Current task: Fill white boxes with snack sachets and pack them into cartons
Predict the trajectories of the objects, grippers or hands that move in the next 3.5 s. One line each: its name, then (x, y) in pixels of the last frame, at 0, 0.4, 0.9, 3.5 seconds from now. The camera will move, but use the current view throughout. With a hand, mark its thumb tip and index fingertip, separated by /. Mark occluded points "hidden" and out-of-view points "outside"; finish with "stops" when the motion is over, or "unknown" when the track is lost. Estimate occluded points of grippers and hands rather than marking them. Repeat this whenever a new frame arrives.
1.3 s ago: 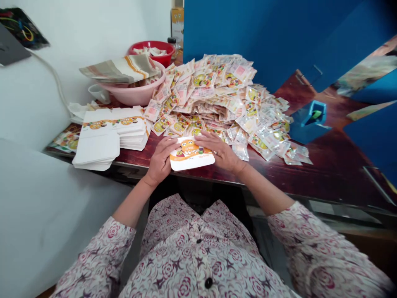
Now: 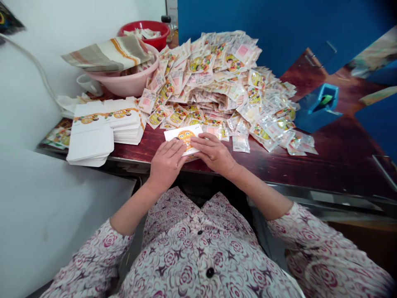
white printed box filled with sachets: (185, 142) (187, 141) (187, 141) (192, 131)
left hand: (186, 156)/(189, 146) (181, 158)/(186, 145) (177, 155)/(180, 154) (201, 140)/(203, 137)
right hand: (195, 152)/(186, 145) (204, 149)/(200, 142) (207, 146)/(204, 148) (332, 117)/(329, 124)

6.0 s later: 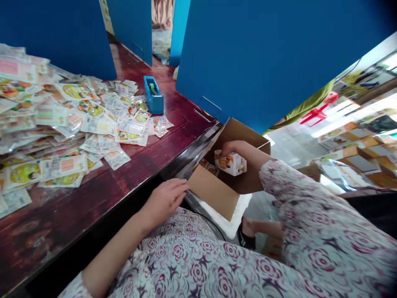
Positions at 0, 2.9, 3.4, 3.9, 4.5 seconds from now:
left hand: (183, 193)/(190, 188) outside unknown

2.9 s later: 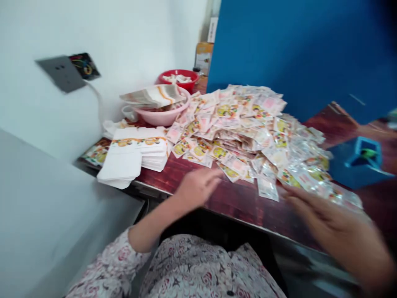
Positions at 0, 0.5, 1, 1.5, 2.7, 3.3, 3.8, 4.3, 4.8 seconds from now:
white folding box with orange print: (127, 153) (129, 150) (132, 152) (215, 198) (238, 184) (223, 181) (226, 180) (226, 180) (229, 187)
left hand: (218, 180)/(224, 174) (135, 148)/(116, 131) (123, 158)/(103, 132) (204, 197)/(196, 162) (206, 162)/(187, 134) (209, 172)/(192, 148) (220, 192)/(220, 172) (221, 194)/(223, 182) (221, 194)/(217, 170)

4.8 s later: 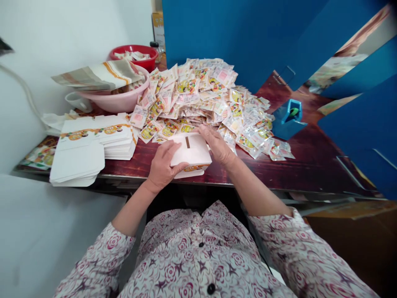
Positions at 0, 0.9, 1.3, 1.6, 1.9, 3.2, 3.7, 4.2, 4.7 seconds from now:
white folding box with orange print: (190, 154) (187, 154) (163, 141) (163, 149) (156, 154) (142, 144) stops
stack of snack sachets: hidden hidden hidden hidden hidden (187, 146) (192, 144) (197, 164) (195, 168)
left hand: (187, 164)/(180, 143) (179, 158)/(158, 131) (119, 149)/(138, 127) (100, 149)/(113, 132) (142, 149)/(136, 137) (153, 162)/(150, 145) (182, 153)/(184, 143) (194, 166)/(196, 166) (189, 169)/(193, 168)
right hand: (198, 127)/(190, 135) (197, 137)/(193, 131) (187, 162)/(182, 151) (193, 139)/(190, 138) (164, 129)/(158, 125) (196, 149)/(194, 138) (208, 145)/(203, 143) (197, 155)/(193, 160) (200, 144)/(197, 146)

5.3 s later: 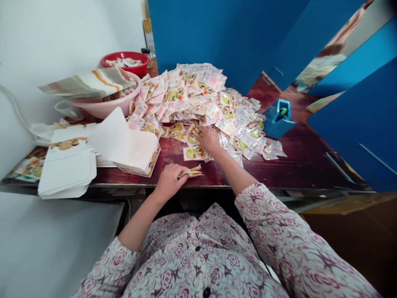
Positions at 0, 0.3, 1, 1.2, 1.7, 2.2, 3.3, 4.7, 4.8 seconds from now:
stack of snack sachets: (191, 172) (193, 173) (194, 177) (194, 178) (196, 180) (194, 177) (193, 178) (195, 176) (194, 174)
right hand: (198, 136)/(198, 131) (189, 163)/(189, 166) (195, 151)/(197, 153) (196, 147)/(193, 151) (187, 166)/(191, 176) (199, 152)/(196, 151) (186, 165)/(189, 171) (209, 161)/(205, 163) (222, 159)/(223, 157)

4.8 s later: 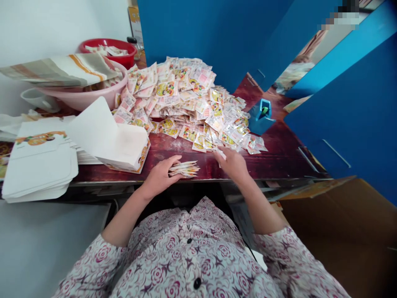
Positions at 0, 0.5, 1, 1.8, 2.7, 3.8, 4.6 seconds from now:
snack sachet with pink label: (220, 154) (197, 153) hidden hidden hidden hidden hidden
left hand: (181, 174)/(181, 158) (180, 176)/(184, 168) (178, 174)/(182, 162) (176, 171)/(177, 150) (179, 173)/(183, 162) (178, 173)/(183, 159) (177, 173)/(182, 151)
right hand: (211, 154)/(212, 151) (200, 154)/(195, 151) (186, 139)/(185, 139) (180, 157)/(181, 165) (192, 139)/(186, 140) (197, 143)/(194, 144) (183, 155)/(179, 158)

